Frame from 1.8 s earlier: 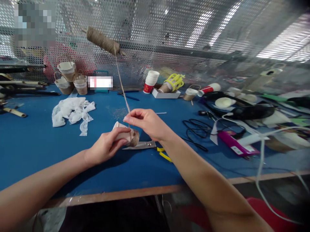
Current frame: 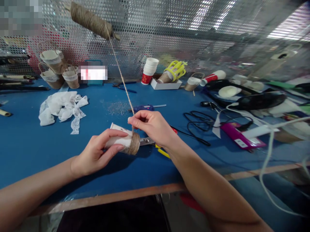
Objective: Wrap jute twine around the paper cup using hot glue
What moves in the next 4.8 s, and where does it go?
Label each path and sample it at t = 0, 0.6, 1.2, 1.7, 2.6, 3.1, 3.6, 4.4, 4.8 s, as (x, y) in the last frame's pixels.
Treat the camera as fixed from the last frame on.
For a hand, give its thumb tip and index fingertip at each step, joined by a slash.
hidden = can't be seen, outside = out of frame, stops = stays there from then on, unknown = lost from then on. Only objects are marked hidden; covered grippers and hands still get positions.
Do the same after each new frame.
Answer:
twine-wrapped white paper cup: (125, 140) (125, 141) (123, 133) (119, 136) (119, 137) (118, 138) (117, 135) stops
strand of jute twine: (133, 112) (129, 115) (131, 112) (124, 116) (120, 117) (121, 115) (125, 112) (123, 115) (122, 115)
left hand: (119, 144)/(125, 135) (122, 152)/(127, 145) (121, 148)/(127, 135) (121, 131)/(120, 125) (121, 135)/(117, 129) (120, 138)/(119, 132) (120, 134)/(118, 130) (122, 134)/(119, 128) (123, 131)/(115, 126)
right hand: (127, 119)/(132, 125) (125, 124)/(129, 129) (126, 119)/(132, 123) (121, 124)/(126, 129) (121, 124)/(122, 128) (118, 123)/(122, 127) (122, 120)/(126, 123) (120, 124)/(124, 126) (120, 125)/(123, 127)

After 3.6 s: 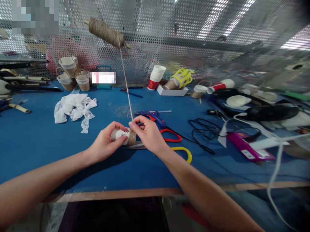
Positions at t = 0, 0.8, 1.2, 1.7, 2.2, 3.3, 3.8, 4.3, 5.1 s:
twine-wrapped white paper cup: (124, 137) (125, 136) (123, 136) (124, 136) (125, 139) (122, 144) (114, 125) (121, 131) (121, 131)
blue hot glue gun: (153, 114) (153, 114) (153, 114) (153, 114) (153, 114) (153, 114) (153, 114) (143, 114) (154, 106)
scissors with red and yellow handles: (168, 145) (168, 145) (168, 145) (168, 145) (168, 145) (168, 145) (163, 151) (165, 147) (165, 147)
strand of jute twine: (132, 116) (130, 118) (129, 119) (125, 115) (119, 74) (112, 109) stops
left hand: (126, 136)/(125, 132) (129, 136)/(126, 130) (130, 133)/(122, 128) (129, 134)/(122, 129) (131, 139)/(124, 132) (122, 140)/(122, 131) (117, 121)/(113, 116) (125, 134)/(126, 124) (124, 132)/(121, 128)
right hand: (129, 123)/(132, 126) (127, 126)/(130, 129) (127, 127)/(129, 130) (129, 116)/(130, 122) (119, 65)/(117, 68) (132, 131)/(126, 124) (149, 151)/(152, 148) (147, 115)/(148, 115) (152, 116)/(152, 115)

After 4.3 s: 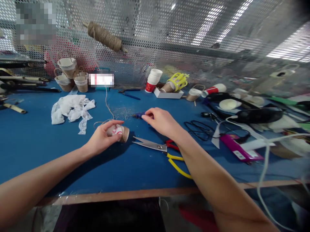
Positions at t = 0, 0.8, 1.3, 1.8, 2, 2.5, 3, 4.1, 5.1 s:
blue hot glue gun: (140, 116) (152, 108) (146, 123) (147, 123) (146, 122) (145, 123) (146, 124) (146, 126) (147, 126)
left hand: (123, 135)/(124, 125) (122, 133)/(119, 129) (119, 130)/(119, 128) stops
right hand: (144, 117)/(146, 117) (149, 118)/(149, 117) (144, 134)/(152, 141) (146, 135)/(149, 142) (146, 135)/(151, 142) (145, 135)/(154, 145) (145, 136)/(153, 144) (145, 138)/(152, 145) (147, 136)/(150, 141)

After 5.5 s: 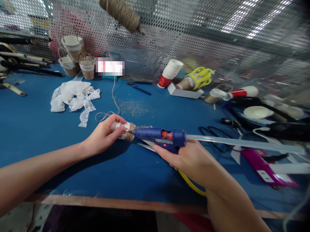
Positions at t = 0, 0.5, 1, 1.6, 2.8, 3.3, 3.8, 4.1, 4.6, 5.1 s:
blue hot glue gun: (162, 137) (163, 136) (162, 138) (161, 141) (160, 143) (159, 143) (160, 143) (160, 143) (165, 136) (166, 134)
left hand: (125, 127)/(124, 126) (125, 127)/(124, 126) (126, 127)/(125, 126) (125, 126)/(124, 126) (126, 125)/(125, 125) (125, 125)/(125, 124) (125, 126)/(125, 124) (125, 126)/(125, 125) (125, 132)/(126, 128) (126, 134)/(127, 130)
right hand: (155, 144)/(154, 148) (156, 143)/(155, 144) (162, 146)/(152, 145) (162, 148)/(154, 147) (157, 146)/(156, 153) (156, 148)/(159, 155) (159, 145)/(155, 152) (162, 147)/(154, 150) (167, 143)/(157, 143) (166, 142)/(155, 141)

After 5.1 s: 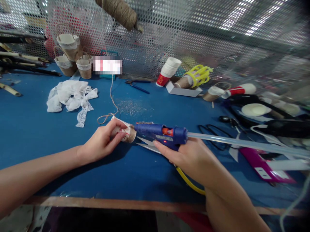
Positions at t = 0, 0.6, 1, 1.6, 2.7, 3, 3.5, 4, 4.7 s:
blue hot glue gun: (164, 133) (165, 134) (164, 134) (165, 135) (163, 133) (164, 137) (161, 141) (157, 143) (169, 106)
left hand: (124, 133)/(125, 130) (124, 134)/(125, 130) (124, 134)/(125, 130) (124, 134)/(125, 131) (124, 133)/(125, 130) (124, 131)/(124, 128) (123, 128)/(123, 126) (124, 127)/(123, 125) (121, 126)/(122, 124)
right hand: (164, 141)/(153, 141) (166, 142)/(155, 141) (165, 142)/(154, 141) (166, 143)/(155, 143) (164, 142)/(155, 141) (169, 145)/(155, 145) (167, 149)/(153, 149) (157, 150)/(155, 153) (162, 111)/(162, 114)

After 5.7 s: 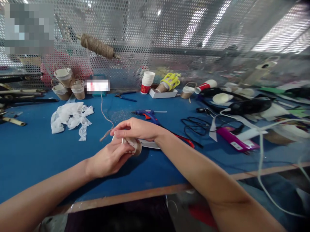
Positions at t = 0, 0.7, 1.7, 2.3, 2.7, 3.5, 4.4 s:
twine-wrapped white paper cup: (128, 144) (126, 145) (127, 146) (129, 147) (129, 146) (124, 142) (117, 136)
strand of jute twine: (110, 130) (137, 125) (137, 126) (135, 128) (130, 123) (125, 125) (120, 123)
left hand: (129, 154)/(133, 154) (126, 141)/(125, 136) (127, 144)/(126, 139) (127, 148)/(129, 142) (126, 149)/(127, 143) (123, 136)/(121, 135) (114, 127)/(115, 125)
right hand: (113, 130)/(112, 136) (132, 116)/(132, 120) (132, 116)/(133, 122) (128, 121)/(131, 126) (125, 128)/(129, 132) (122, 132)/(126, 136) (125, 131)/(129, 133)

